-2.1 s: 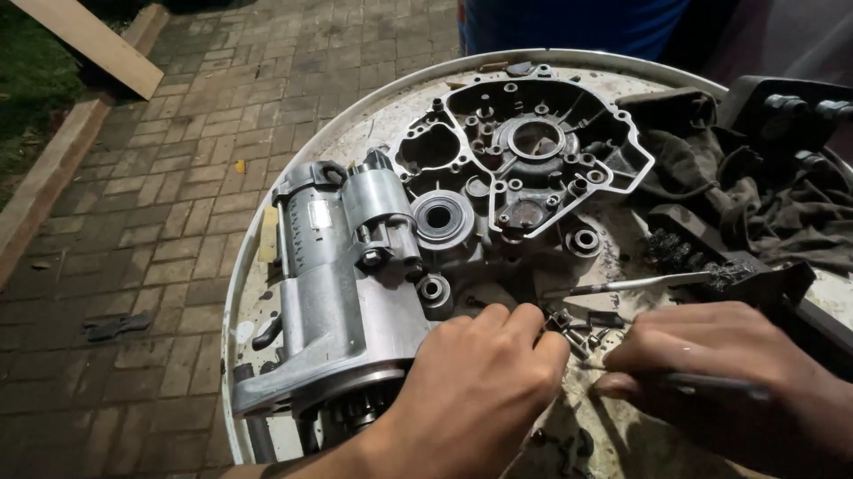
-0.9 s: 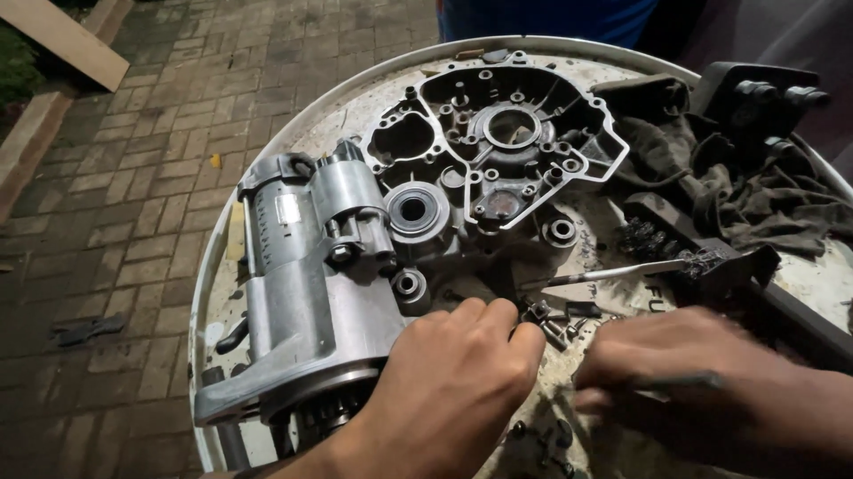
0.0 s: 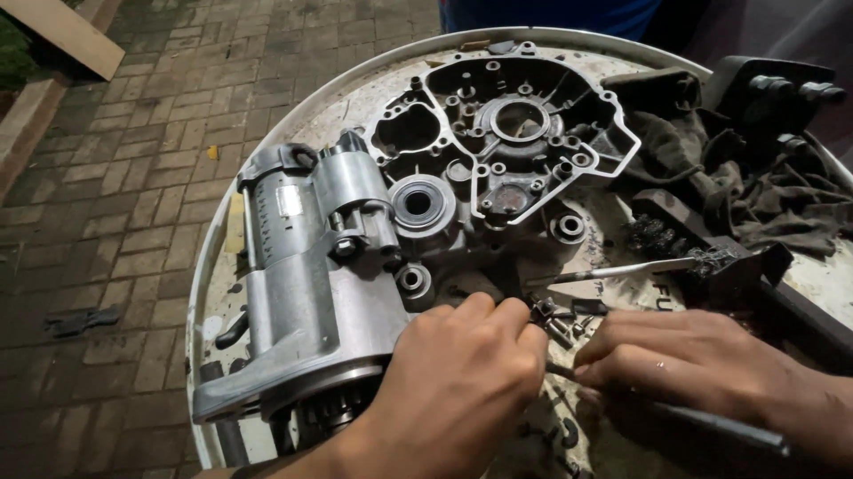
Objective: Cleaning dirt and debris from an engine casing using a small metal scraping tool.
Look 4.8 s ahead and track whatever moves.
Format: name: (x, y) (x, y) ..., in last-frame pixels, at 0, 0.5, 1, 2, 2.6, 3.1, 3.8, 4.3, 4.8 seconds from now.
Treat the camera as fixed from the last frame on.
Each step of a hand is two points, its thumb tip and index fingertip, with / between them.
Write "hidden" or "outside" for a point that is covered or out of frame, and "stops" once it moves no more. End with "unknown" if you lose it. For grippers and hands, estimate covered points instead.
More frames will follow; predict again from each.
thin metal scraping tool: (673, 411) (668, 338) (694, 403) (678, 415) (678, 390) (677, 417) (683, 436) (677, 400) (689, 368)
left hand: (515, 359)/(510, 370) (510, 361)/(507, 370) (511, 364)/(508, 370) (508, 354)/(503, 366) (489, 376)/(525, 345) (497, 360)/(537, 324) (494, 360)/(537, 332) (508, 356)/(550, 308) (504, 365)/(557, 302)
right hand: (609, 392)/(587, 385) (592, 352)/(596, 351) (589, 395)/(590, 378) (610, 398)/(579, 381) (585, 394)/(585, 375) (595, 409)/(589, 392) (613, 395)/(595, 400) (592, 406)/(581, 386) (601, 377)/(586, 363)

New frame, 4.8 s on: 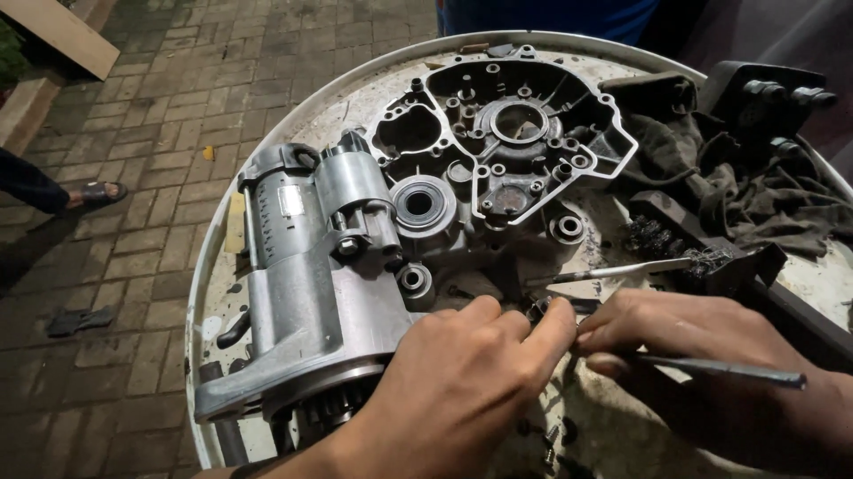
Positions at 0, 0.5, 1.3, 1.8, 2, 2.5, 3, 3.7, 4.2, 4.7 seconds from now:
thin metal scraping tool: (686, 365) (682, 344) (668, 372) (684, 367) (671, 402) (671, 405) (667, 411) (681, 409) (678, 391) (674, 387)
left hand: (504, 363)/(556, 302) (505, 361)/(542, 323) (505, 360)/(538, 341) (504, 357)/(538, 338) (508, 356)/(535, 338) (517, 360)/(532, 343) (535, 371)/(528, 351) (509, 372)/(522, 354) stops
right hand: (601, 374)/(585, 361) (602, 356)/(591, 350) (589, 378)/(589, 376) (593, 373)/(586, 361) (586, 399)/(582, 384) (595, 395)/(575, 375) (597, 403)/(575, 384) (627, 383)/(579, 374) (604, 379)/(583, 367) (614, 380)/(577, 365)

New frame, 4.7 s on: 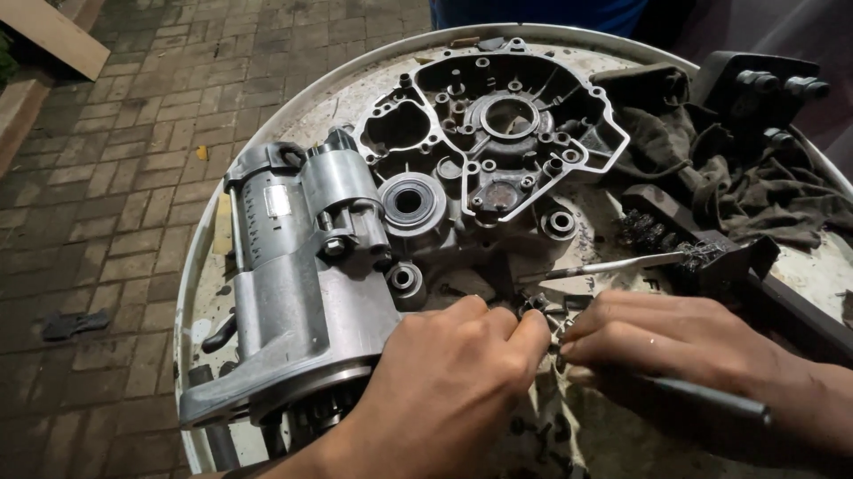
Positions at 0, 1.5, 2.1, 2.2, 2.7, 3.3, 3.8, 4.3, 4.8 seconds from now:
thin metal scraping tool: (666, 383) (652, 344) (667, 339) (663, 344) (652, 360) (704, 318) (710, 316) (670, 352) (664, 406)
left hand: (502, 364)/(514, 357) (488, 374)/(526, 327) (485, 362)/(519, 338) (482, 373)/(527, 326) (480, 373)/(541, 283) (485, 349)/(514, 346) (499, 368)/(494, 364) (501, 352)/(491, 358) (503, 357)/(495, 361)
right hand: (606, 377)/(569, 362) (571, 350)/(587, 352) (576, 344)/(594, 340) (570, 345)/(589, 346) (565, 346)/(610, 348) (601, 324)/(620, 328) (622, 311)/(614, 317) (589, 351)/(584, 346) (608, 383)/(581, 371)

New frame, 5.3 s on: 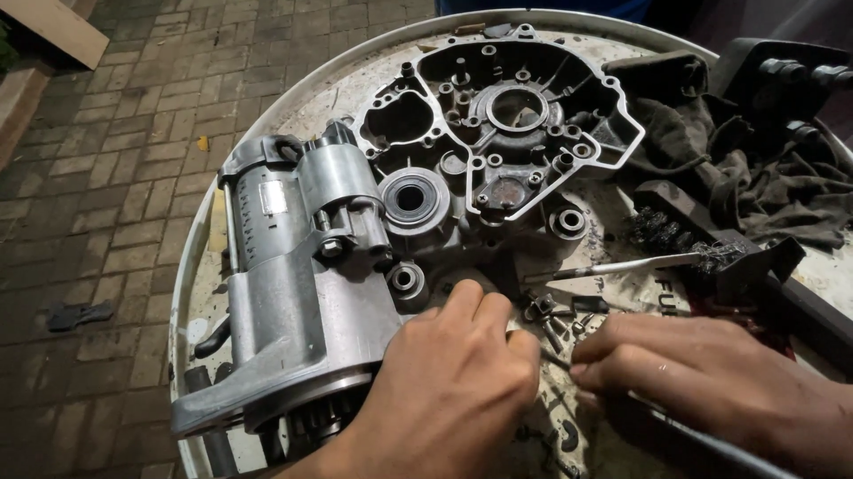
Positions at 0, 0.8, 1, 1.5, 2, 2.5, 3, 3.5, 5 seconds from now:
thin metal scraping tool: (673, 423) (678, 423) (677, 427) (686, 412) (670, 416) (671, 395) (690, 361) (692, 368) (674, 405)
left hand: (512, 353)/(495, 360) (526, 379)/(530, 350) (515, 353)/(527, 343) (520, 349)/(524, 351) (521, 355)/(525, 354) (499, 373)/(524, 362) (493, 373)/(524, 354) (496, 367)/(531, 351) (490, 360)/(522, 359)
right hand: (620, 384)/(581, 383) (592, 414)/(593, 400) (597, 414)/(593, 400) (597, 405)/(578, 380) (581, 405)/(583, 384) (592, 403)/(574, 372) (599, 366)/(603, 359) (595, 374)/(589, 356) (586, 405)/(584, 384)

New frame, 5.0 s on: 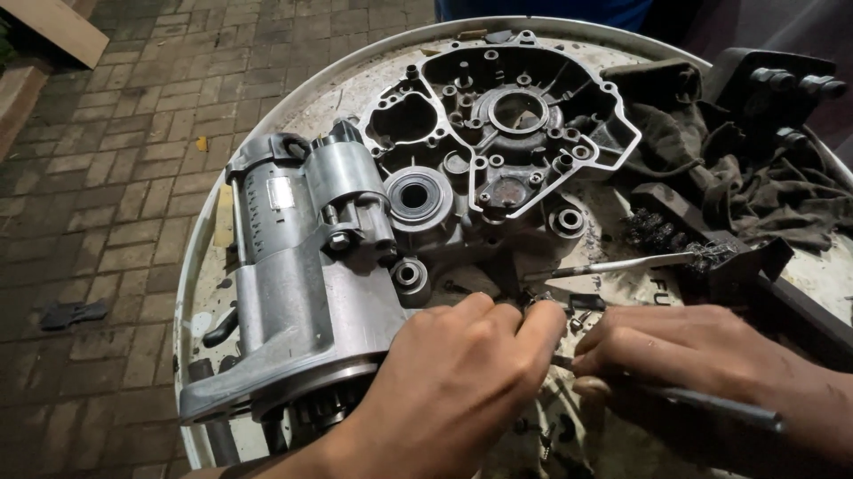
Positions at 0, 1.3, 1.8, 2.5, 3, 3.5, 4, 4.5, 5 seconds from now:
thin metal scraping tool: (669, 394) (667, 406) (666, 412) (670, 362) (672, 354) (668, 402) (671, 398) (670, 395) (657, 375)
left hand: (491, 353)/(522, 352) (550, 361)/(540, 302) (523, 361)/(540, 299) (513, 356)/(537, 303) (507, 351)/(545, 302) (508, 342)/(533, 330) (503, 340)/(528, 334) (501, 351)/(527, 344) (494, 356)/(522, 347)
right hand: (585, 395)/(582, 376) (610, 407)/(572, 384) (591, 402)/(570, 388) (581, 373)/(577, 354) (588, 364)/(583, 351) (596, 397)/(582, 382) (578, 397)/(576, 377) (594, 390)/(591, 385) (588, 388)/(585, 391)

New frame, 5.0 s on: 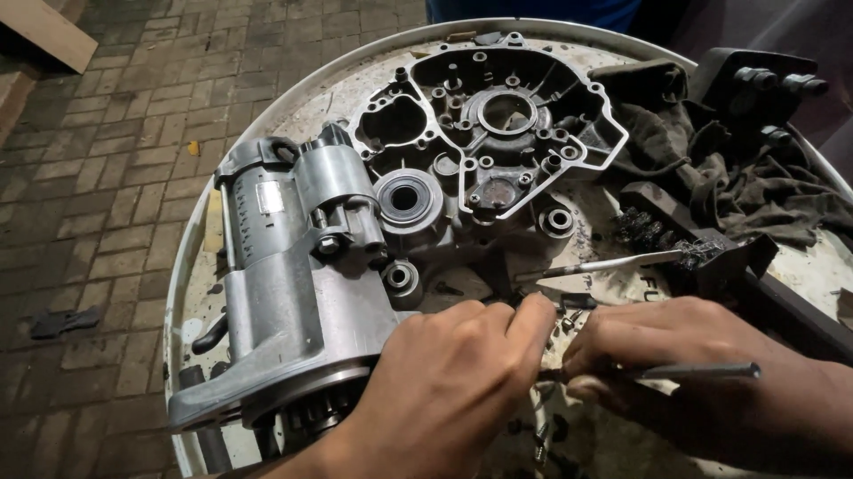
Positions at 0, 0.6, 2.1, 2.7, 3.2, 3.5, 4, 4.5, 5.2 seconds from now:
thin metal scraping tool: (646, 373) (658, 352) (657, 396) (656, 407) (660, 417) (656, 412) (663, 390) (658, 380) (671, 353)
left hand: (486, 357)/(514, 347) (497, 353)/(512, 347) (505, 357)/(527, 299) (504, 353)/(523, 306) (499, 349)/(510, 351) (503, 353)/(509, 356) (501, 366)/(507, 363) (491, 348)/(490, 367) (493, 351)/(491, 367)
right hand: (579, 387)/(577, 389) (576, 373)/(573, 361) (578, 386)/(563, 367) (581, 395)/(554, 362) (591, 390)/(568, 382) (595, 393)/(565, 385) (596, 374)/(575, 370) (589, 382)/(575, 364) (584, 359)/(587, 343)

